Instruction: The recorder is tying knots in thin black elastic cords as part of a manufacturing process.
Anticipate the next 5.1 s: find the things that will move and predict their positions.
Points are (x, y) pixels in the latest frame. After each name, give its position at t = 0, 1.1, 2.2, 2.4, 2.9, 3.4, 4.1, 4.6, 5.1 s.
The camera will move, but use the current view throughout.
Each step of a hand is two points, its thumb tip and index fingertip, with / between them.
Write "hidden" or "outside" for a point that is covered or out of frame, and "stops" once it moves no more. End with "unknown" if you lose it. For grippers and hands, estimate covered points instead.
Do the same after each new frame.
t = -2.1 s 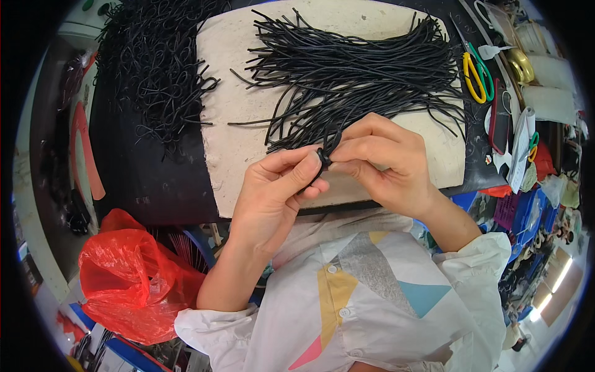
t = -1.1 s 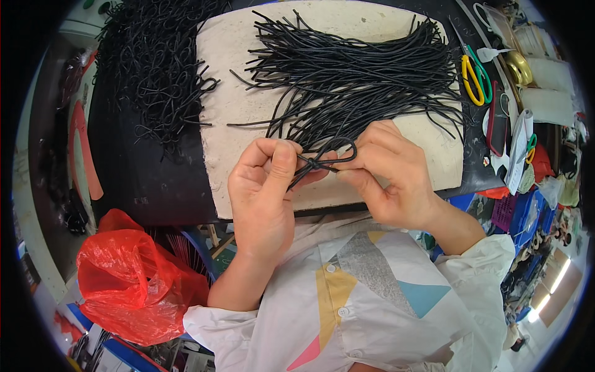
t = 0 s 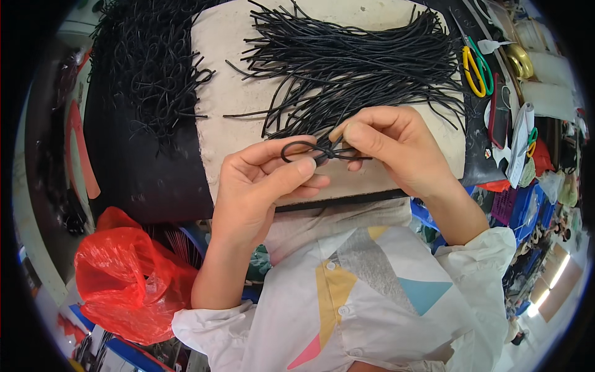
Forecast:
thin black elastic cord: (325, 151) (334, 168) (323, 154) (325, 157) (328, 162) (331, 160) hidden hidden hidden
thin black elastic cord: hidden hidden hidden hidden hidden hidden (324, 91) (316, 103) (315, 124)
left hand: (300, 156)/(309, 143) (322, 178)/(328, 161) (298, 156)/(315, 156) (303, 156)/(315, 149) (315, 169)/(315, 151) (314, 169)/(314, 152) (291, 105)/(299, 84) (275, 109)/(289, 100) (312, 124)/(303, 105)
right hand: (346, 131)/(334, 140) (337, 176)/(330, 157) (347, 155)/(337, 161) (344, 165)/(338, 168) (337, 173)/(333, 156) (338, 173)/(334, 155) (352, 91)/(350, 90) (347, 110)/(340, 94) (335, 133)/(325, 115)

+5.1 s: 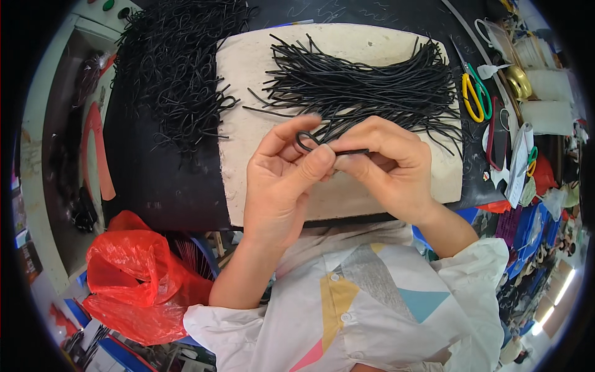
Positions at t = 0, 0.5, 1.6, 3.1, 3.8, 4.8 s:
thin black elastic cord: (327, 152) (328, 164) (343, 187) (334, 181) stops
left hand: (324, 152)/(318, 136) (305, 167)/(303, 147) (340, 199)/(340, 191) (324, 194)/(320, 184) (322, 188)/(323, 180) (320, 182)/(321, 169)
right hand: (343, 159)/(335, 145) (358, 176)/(359, 160) (354, 129)/(342, 114) (356, 182)/(350, 177) (352, 175)/(346, 160) (350, 175)/(351, 171)

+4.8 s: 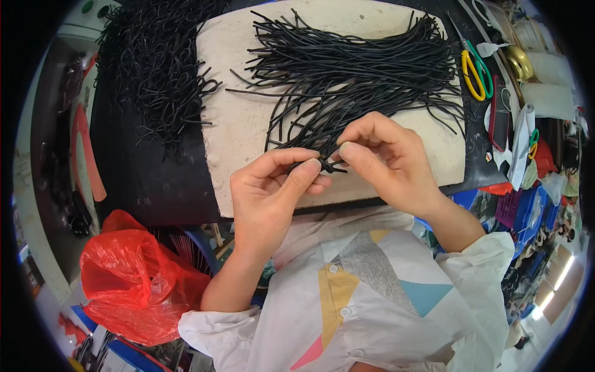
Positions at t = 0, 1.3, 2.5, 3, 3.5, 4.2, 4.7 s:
thin black elastic cord: (327, 166) (313, 167) (329, 177) (324, 179) (333, 205) hidden hidden
thin black elastic cord: hidden hidden hidden hidden hidden (302, 96) (301, 121)
left hand: (311, 166)/(312, 152) (280, 151)/(294, 156) (317, 190)/(316, 163) (296, 160)/(312, 167) (320, 199)/(323, 200) (272, 104)/(274, 91) (278, 123)/(280, 109)
right hand: (345, 157)/(345, 153) (340, 175)/(346, 172) (342, 163)/(337, 168) (339, 162)/(330, 162) (335, 182)/(331, 190) (327, 93)/(335, 88) (327, 131)/(321, 114)

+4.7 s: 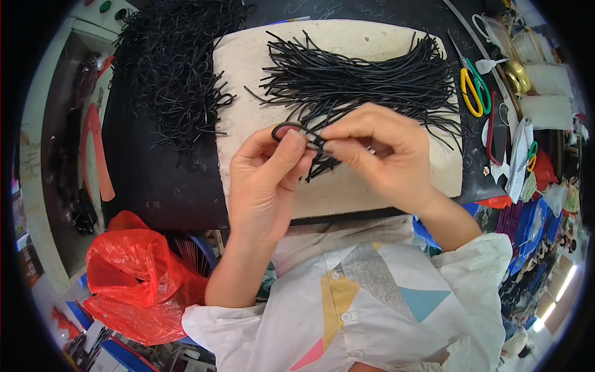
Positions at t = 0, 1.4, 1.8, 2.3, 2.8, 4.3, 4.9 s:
thin black elastic cord: (311, 138) (323, 162) (340, 196) (325, 163) (334, 182) (332, 175) (331, 169)
left hand: (292, 138)/(293, 126) (318, 178)/(313, 155) (337, 196)/(336, 187) (314, 162)/(315, 151) (330, 186)/(329, 170) (320, 173)/(320, 169) (314, 170)/(321, 161)
right hand: (334, 147)/(329, 131) (340, 157)/(348, 146) (320, 165)/(309, 139) (345, 182)/(342, 177) (348, 175)/(343, 171) (346, 156)/(346, 159) (347, 170)/(346, 164)

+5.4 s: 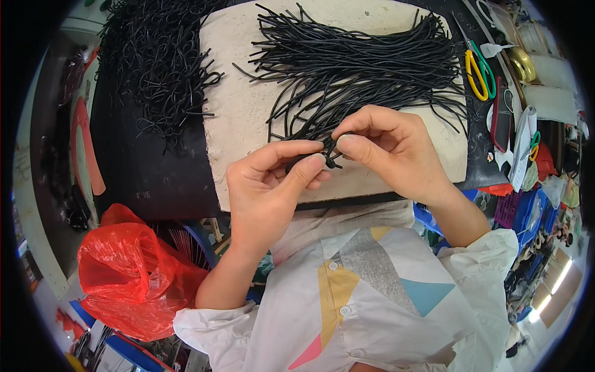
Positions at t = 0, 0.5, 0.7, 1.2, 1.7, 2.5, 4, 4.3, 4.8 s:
thin black elastic cord: (330, 151) (328, 158) (330, 159) (326, 153) (328, 150) (332, 159) (345, 187) (338, 165) (335, 164)
left hand: (317, 160)/(316, 144) (311, 158)/(319, 145) (314, 160)/(322, 148) (310, 146)/(314, 139) (312, 149)/(312, 133) (322, 173)/(325, 150) (337, 185)/(335, 184) (331, 179)/(331, 160) (329, 174)/(329, 159)
right hand: (344, 150)/(338, 134) (341, 164)/(341, 150) (338, 170)/(338, 155) (345, 164)/(344, 153) (346, 163)/(343, 143) (344, 162)/(341, 147) (341, 169)/(344, 175) (347, 156)/(344, 157) (344, 150)/(336, 156)

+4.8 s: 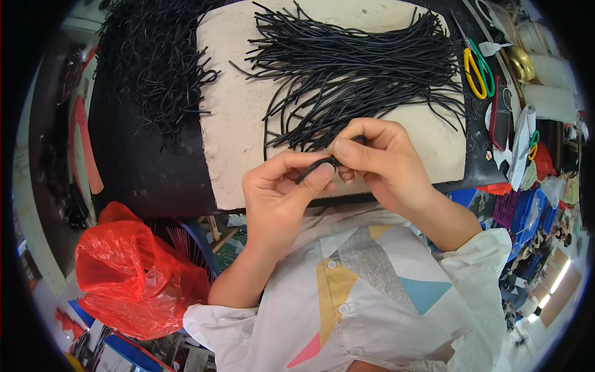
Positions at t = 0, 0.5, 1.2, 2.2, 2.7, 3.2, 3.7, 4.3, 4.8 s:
thin black elastic cord: hidden hidden hidden hidden hidden hidden (360, 141) (334, 155) (344, 168)
pile of knotted black cords: (155, 60) (155, 60) (151, 8) outside (171, 0) stops
left hand: (326, 170)/(327, 155) (308, 156)/(317, 153) (198, 10)/(149, 6) unknown
right hand: (342, 146)/(334, 152) (334, 154)/(327, 155) (380, 106)/(377, 99) (417, 69)/(421, 59) (407, 19)/(408, 17) (421, 80)/(423, 57) (374, 126)/(357, 125) (348, 162)/(344, 147) (358, 172)/(356, 167)

